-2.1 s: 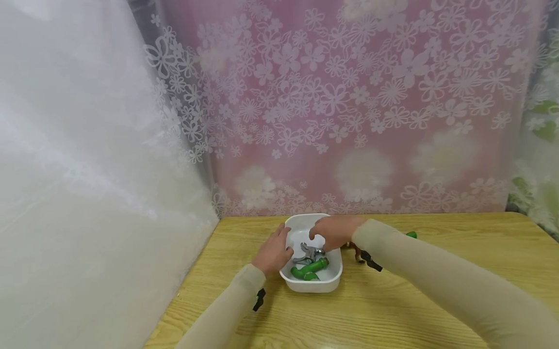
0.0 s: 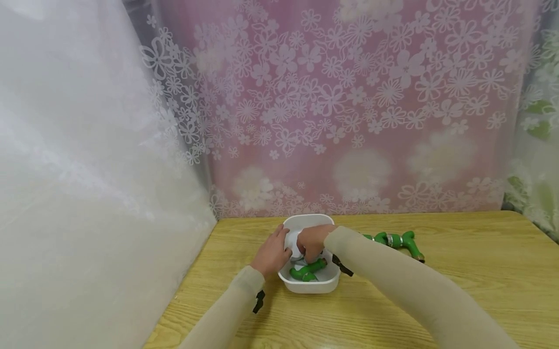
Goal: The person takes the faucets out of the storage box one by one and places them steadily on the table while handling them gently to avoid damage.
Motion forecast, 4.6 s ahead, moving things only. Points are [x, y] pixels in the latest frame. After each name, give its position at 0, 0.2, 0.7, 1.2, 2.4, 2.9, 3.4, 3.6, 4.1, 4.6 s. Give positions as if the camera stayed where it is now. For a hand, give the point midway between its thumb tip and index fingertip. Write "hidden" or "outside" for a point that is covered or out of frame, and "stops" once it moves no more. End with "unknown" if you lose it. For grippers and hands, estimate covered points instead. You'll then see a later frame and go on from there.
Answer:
silver metal faucet: [309, 256] [307, 253] [311, 248] [323, 241] [387, 233] [406, 235] [422, 233] [428, 233] [437, 234] [440, 238]
right hand: [312, 258] [310, 256] [315, 250] [328, 244] [387, 240] [405, 241] [418, 240] [423, 240] [435, 241] [440, 246]

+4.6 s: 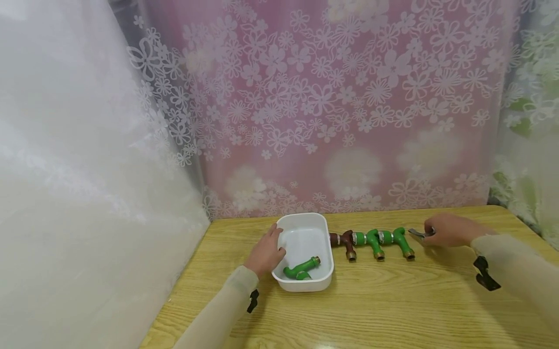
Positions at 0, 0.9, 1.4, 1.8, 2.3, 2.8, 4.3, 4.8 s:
right hand: [429, 241] [424, 244] [421, 245] [421, 244] [419, 236] [397, 232] [330, 247] [316, 255]

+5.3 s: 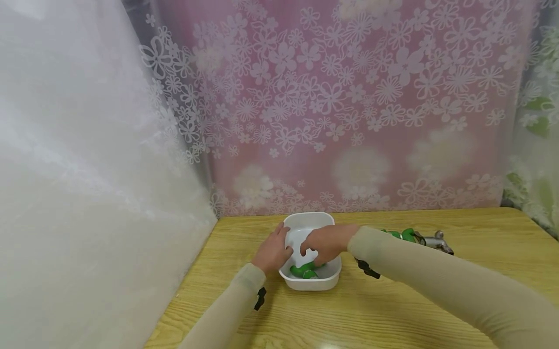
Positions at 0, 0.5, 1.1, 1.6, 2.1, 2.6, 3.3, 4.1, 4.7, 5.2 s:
green faucet: [307, 269] [307, 269] [308, 270] [308, 269] [312, 259] [313, 251] [332, 239] [375, 226] [398, 222] [418, 220]
right hand: [314, 260] [312, 274] [313, 279] [314, 277] [314, 268] [314, 260] [332, 247] [369, 232] [390, 229] [409, 227]

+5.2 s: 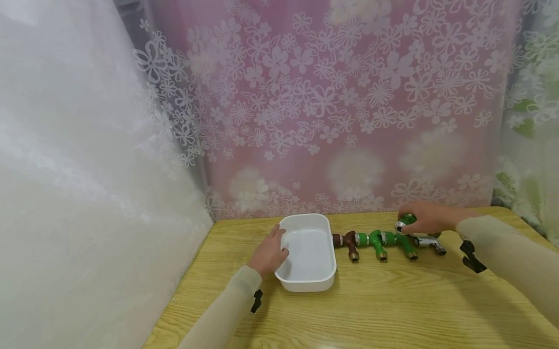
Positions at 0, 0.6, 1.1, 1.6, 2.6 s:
green faucet: [411, 220] [427, 220] [440, 222] [451, 225] [454, 233]
right hand: [402, 227] [419, 225] [429, 226] [443, 228] [448, 234]

